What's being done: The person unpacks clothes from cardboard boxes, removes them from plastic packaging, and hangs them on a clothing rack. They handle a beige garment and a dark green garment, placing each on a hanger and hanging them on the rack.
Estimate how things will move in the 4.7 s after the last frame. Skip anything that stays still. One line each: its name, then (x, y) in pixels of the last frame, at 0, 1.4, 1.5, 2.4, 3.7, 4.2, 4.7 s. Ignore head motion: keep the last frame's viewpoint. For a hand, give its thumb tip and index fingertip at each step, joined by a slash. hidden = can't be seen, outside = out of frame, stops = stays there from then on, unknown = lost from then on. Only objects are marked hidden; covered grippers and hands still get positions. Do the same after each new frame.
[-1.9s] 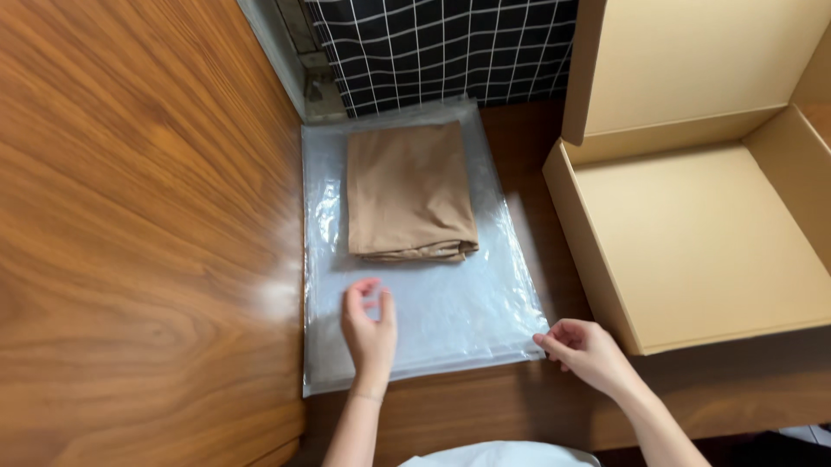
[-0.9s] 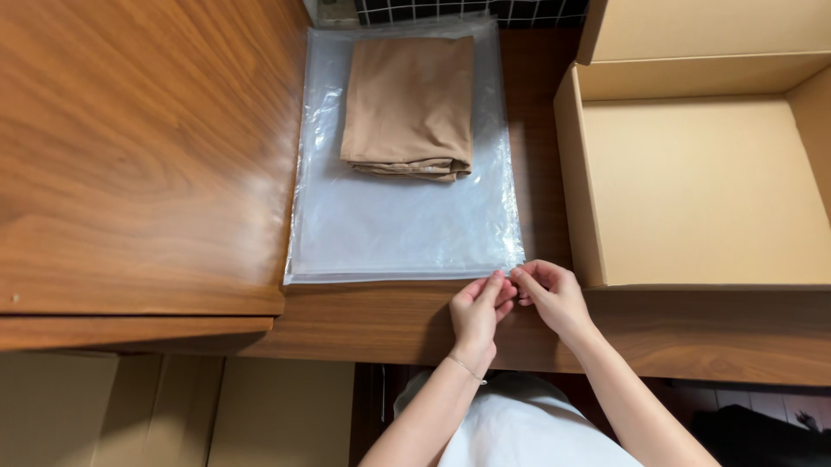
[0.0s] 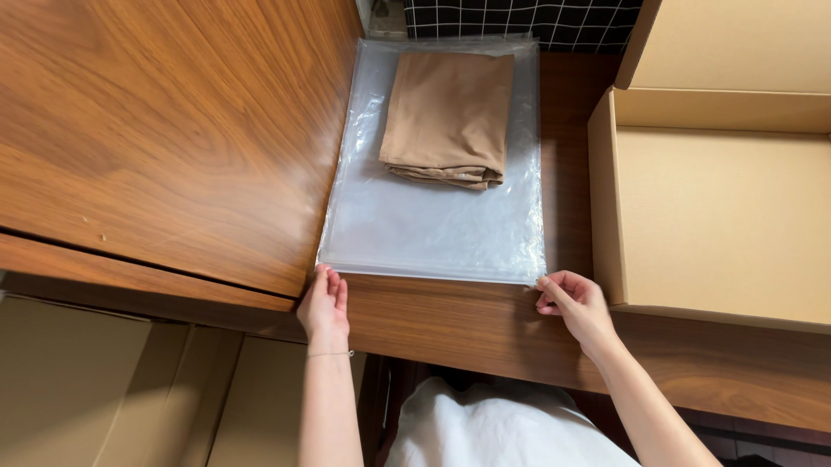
beige garment: (448, 117) (454, 146) (458, 146) (812, 408) outside outside outside
clear plastic zip bag: (435, 201) (440, 223) (440, 223) (440, 223) hidden hidden hidden
left hand: (324, 265)/(325, 270) (437, 132)/(408, 137) (443, 129)/(412, 140) (772, 322)/(785, 323) outside outside outside
right hand: (540, 279)/(539, 289) (481, 149)/(495, 129) (486, 145)/(501, 111) outside outside outside outside

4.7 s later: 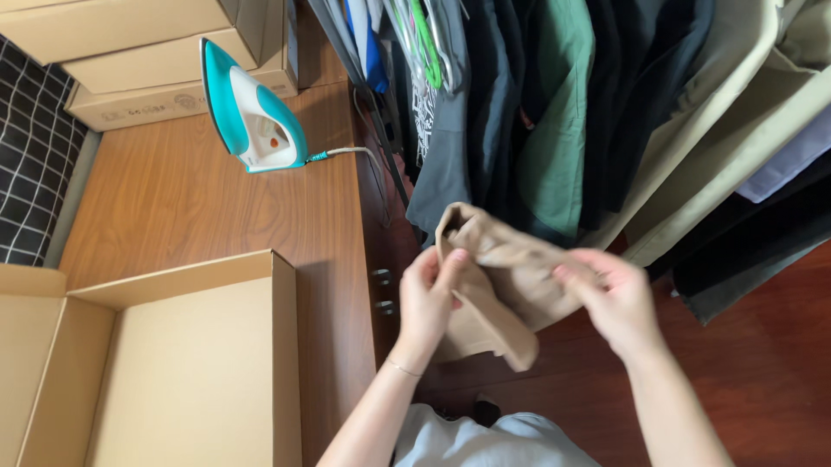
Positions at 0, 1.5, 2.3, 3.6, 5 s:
beige garment: (500, 279) (456, 266) (455, 318) (406, 297) (404, 281)
white wire hanger: hidden hidden hidden (417, 24) (509, 77)
left hand: (463, 252)/(460, 274) (423, 216)/(424, 223) (405, 228)/(419, 234) (339, 225)/(353, 176) (363, 225)/(373, 161)
right hand: (558, 271)/(556, 260) (476, 289)/(474, 281) (448, 211)/(444, 221) outside/(397, 29) (483, 90)/(489, 53)

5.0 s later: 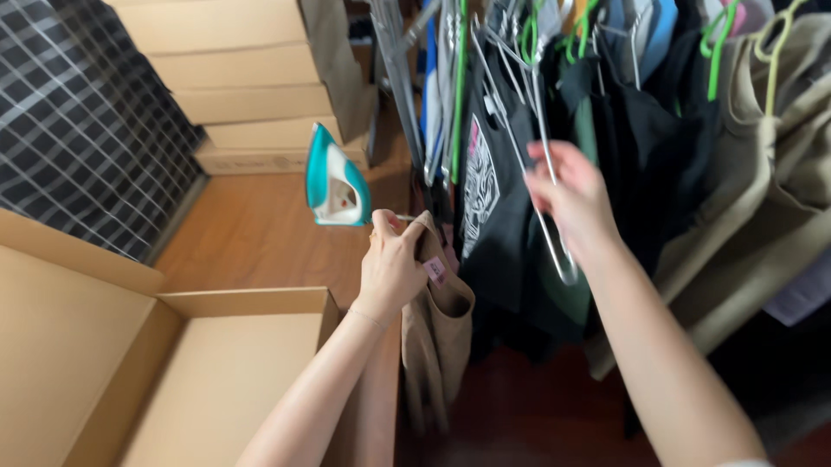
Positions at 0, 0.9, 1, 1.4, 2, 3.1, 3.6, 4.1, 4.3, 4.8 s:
beige garment: (436, 324) (419, 327) (422, 332) (416, 329) (431, 281) (449, 341) (471, 343) (481, 345) (476, 358) (452, 283)
white wire hanger: (545, 169) (551, 356) (540, 358) (549, 328) (523, 326) (408, 281) (462, 285) (528, 277) (493, 283) (482, 283)
left hand: (409, 269)/(426, 218) (385, 271)/(378, 228) (391, 277)/(392, 235) (395, 271)/(383, 254) (492, 356)/(514, 322) (335, 249)/(345, 262) (404, 271)/(404, 280) (335, 276)/(326, 281) (340, 266)/(335, 270) (498, 320)/(507, 330)
right hand: (524, 175)/(531, 149) (614, 412)/(579, 387) (594, 417)/(564, 391) (599, 385)/(563, 391) (537, 377)/(512, 371) (579, 378)/(603, 342) (549, 303)/(564, 275) (622, 313)/(620, 308) (584, 348)/(574, 350) (516, 280)/(507, 288)

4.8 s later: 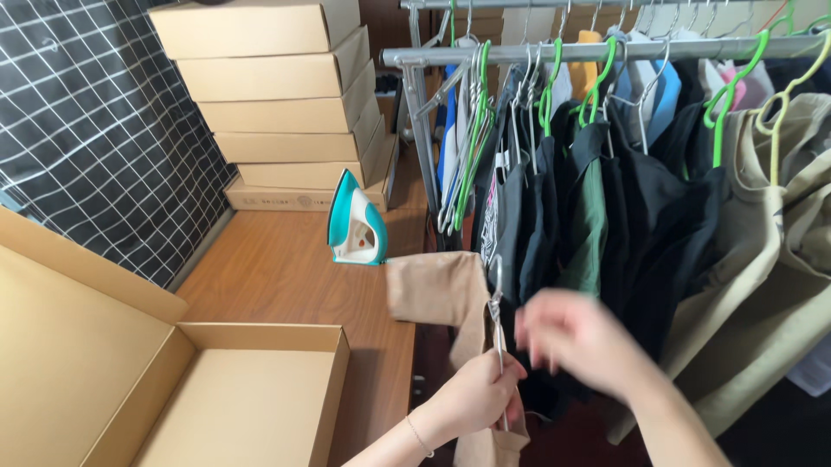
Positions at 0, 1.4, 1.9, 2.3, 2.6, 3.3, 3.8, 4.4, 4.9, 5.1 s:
beige garment: (467, 331) (510, 279) (520, 259) stops
white wire hanger: (499, 331) (516, 123) (534, 113) hidden hidden hidden hidden hidden hidden hidden
cardboard box with hinged lid: (195, 389) (195, 389) (195, 389) (195, 389) (195, 389) (129, 439) (157, 419) (218, 443) (251, 453) outside
left hand: (513, 371)/(521, 382) (517, 156)/(520, 159) (500, 235)/(505, 220) (136, 400)/(145, 375) outside outside outside outside outside outside
right hand: (531, 331)/(523, 339) (593, 192)/(593, 178) (558, 201)/(562, 186) (374, 287)/(370, 282) (279, 333)/(272, 331) (164, 294)/(166, 288) (246, 312)/(238, 312) (278, 296)/(269, 301) (344, 284)/(354, 322) (354, 308)/(366, 339)

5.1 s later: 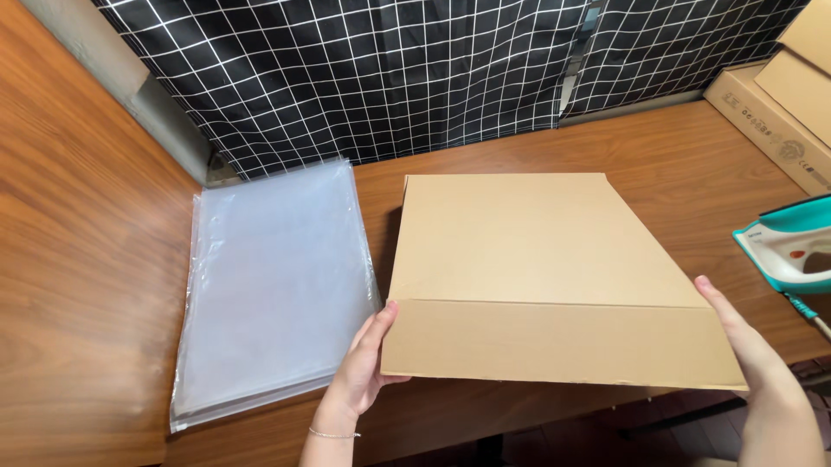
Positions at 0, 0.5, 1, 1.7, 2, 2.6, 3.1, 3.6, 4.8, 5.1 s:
cardboard box with hinged lid: (532, 272) (514, 287) (520, 267) (554, 234) (539, 233) (542, 234) (547, 244) (519, 261) (526, 317) (467, 396)
left hand: (392, 304)/(408, 309) (395, 348)/(377, 343) (369, 337)/(392, 300) (380, 251)/(370, 216) (369, 223)/(363, 199) (345, 167)/(382, 164) (376, 245)/(356, 197) (392, 317)/(378, 280) (427, 453)/(406, 401) outside
right hand: (699, 276)/(662, 306) (649, 331)/(633, 346) (738, 310)/(674, 302) (744, 187)/(745, 173) (733, 174)/(739, 154) (813, 137)/(733, 146) (764, 232)/(754, 181) (690, 291)/(680, 286) (683, 362)/(678, 356) (645, 397)/(635, 386)

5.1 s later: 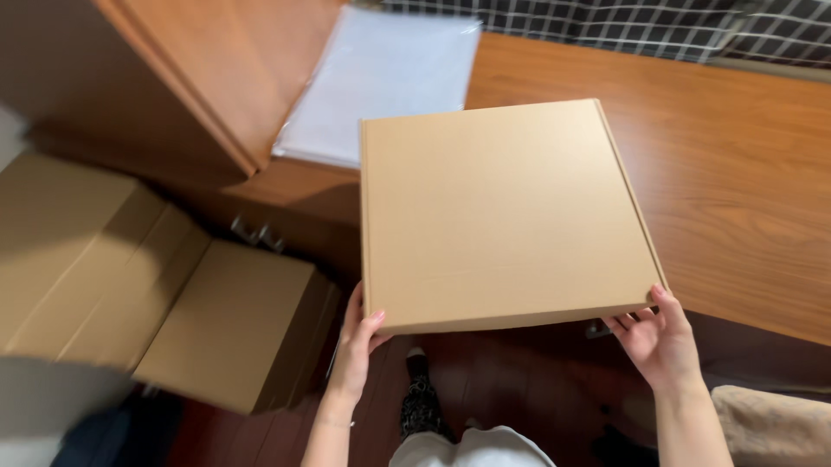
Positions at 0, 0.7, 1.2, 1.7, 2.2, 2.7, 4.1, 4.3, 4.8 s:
cardboard box with hinged lid: (500, 218) (109, 398) outside outside outside outside stops
closed cardboard box: (236, 324) (236, 324) (236, 324) (236, 324) (236, 324) (236, 324) (201, 306) (186, 316) (102, 371)
left hand: (380, 312)/(372, 277) outside outside outside outside (181, 351)/(187, 374) (225, 400)/(250, 409) (198, 415)/(227, 425) outside
right hand: (653, 289)/(650, 285) (367, 289)/(368, 285) (254, 263)/(260, 260) (155, 180)/(164, 191) (117, 174)/(151, 175) (197, 205)/(214, 209) (286, 249)/(305, 252) (282, 254)/(297, 252) (290, 278)/(290, 273)

